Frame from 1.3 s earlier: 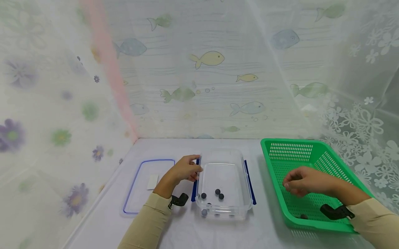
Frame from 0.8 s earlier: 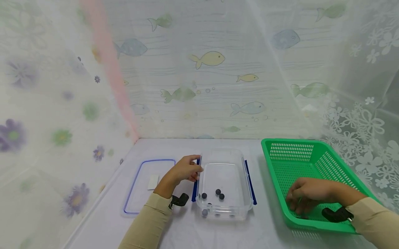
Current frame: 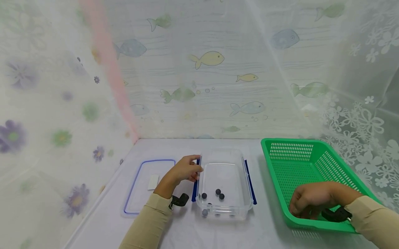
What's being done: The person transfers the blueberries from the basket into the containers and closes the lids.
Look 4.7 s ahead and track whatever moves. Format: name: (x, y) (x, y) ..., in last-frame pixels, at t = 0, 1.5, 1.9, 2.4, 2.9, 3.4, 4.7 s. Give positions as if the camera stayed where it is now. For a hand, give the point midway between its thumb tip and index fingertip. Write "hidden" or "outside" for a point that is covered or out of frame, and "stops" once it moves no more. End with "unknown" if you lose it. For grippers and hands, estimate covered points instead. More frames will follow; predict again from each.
blueberry: hidden (298, 202) (293, 192) (286, 182) (264, 174) (247, 171) (241, 214)
right hand: (299, 211) (292, 197) (291, 189) (282, 180) (259, 172) (243, 170) (238, 169)

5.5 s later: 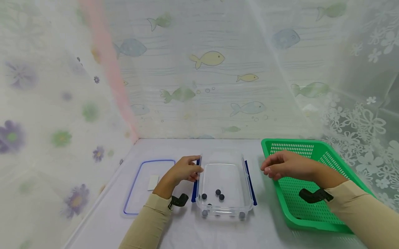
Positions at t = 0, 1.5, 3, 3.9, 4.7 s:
blueberry: hidden hidden hidden (289, 198) (275, 180)
right hand: (262, 171) (287, 201) (296, 216) (291, 196) (276, 179)

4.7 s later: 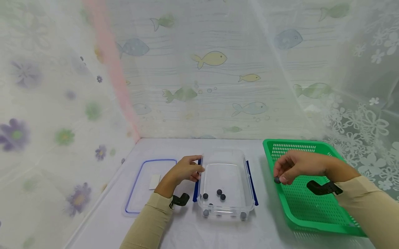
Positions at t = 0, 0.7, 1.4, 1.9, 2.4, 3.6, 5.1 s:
blueberry: (277, 180) (252, 177) (240, 176) (226, 217) stops
right hand: (278, 180) (251, 176) (240, 175) (242, 174) (252, 178) (293, 194) (299, 217)

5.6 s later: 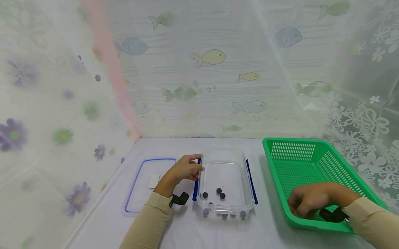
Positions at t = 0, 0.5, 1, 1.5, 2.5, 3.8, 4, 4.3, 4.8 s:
left hand: (201, 161) (201, 161) (202, 161) (201, 161) (174, 149) (130, 174) (131, 176) stops
right hand: (300, 217) (302, 216) (299, 215) (286, 198) (284, 161) (183, 163) (171, 172) (162, 187) (159, 194)

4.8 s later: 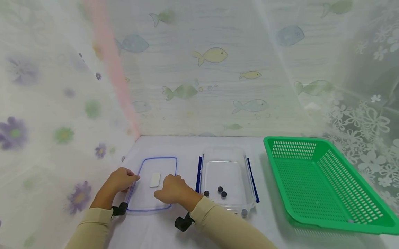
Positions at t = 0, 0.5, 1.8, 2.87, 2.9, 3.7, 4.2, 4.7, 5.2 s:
clear plastic lid with blue rim: (153, 183) (154, 182) (156, 174) (169, 154) (169, 153) (188, 155) (205, 154) (220, 161) (224, 166)
left hand: (134, 177) (132, 178) (134, 169) (156, 147) (157, 147) (191, 155) (185, 153) (194, 163) (198, 167)
right hand: (161, 193) (161, 192) (169, 180) (160, 159) (160, 158) (193, 149) (217, 148) (238, 158) (246, 164)

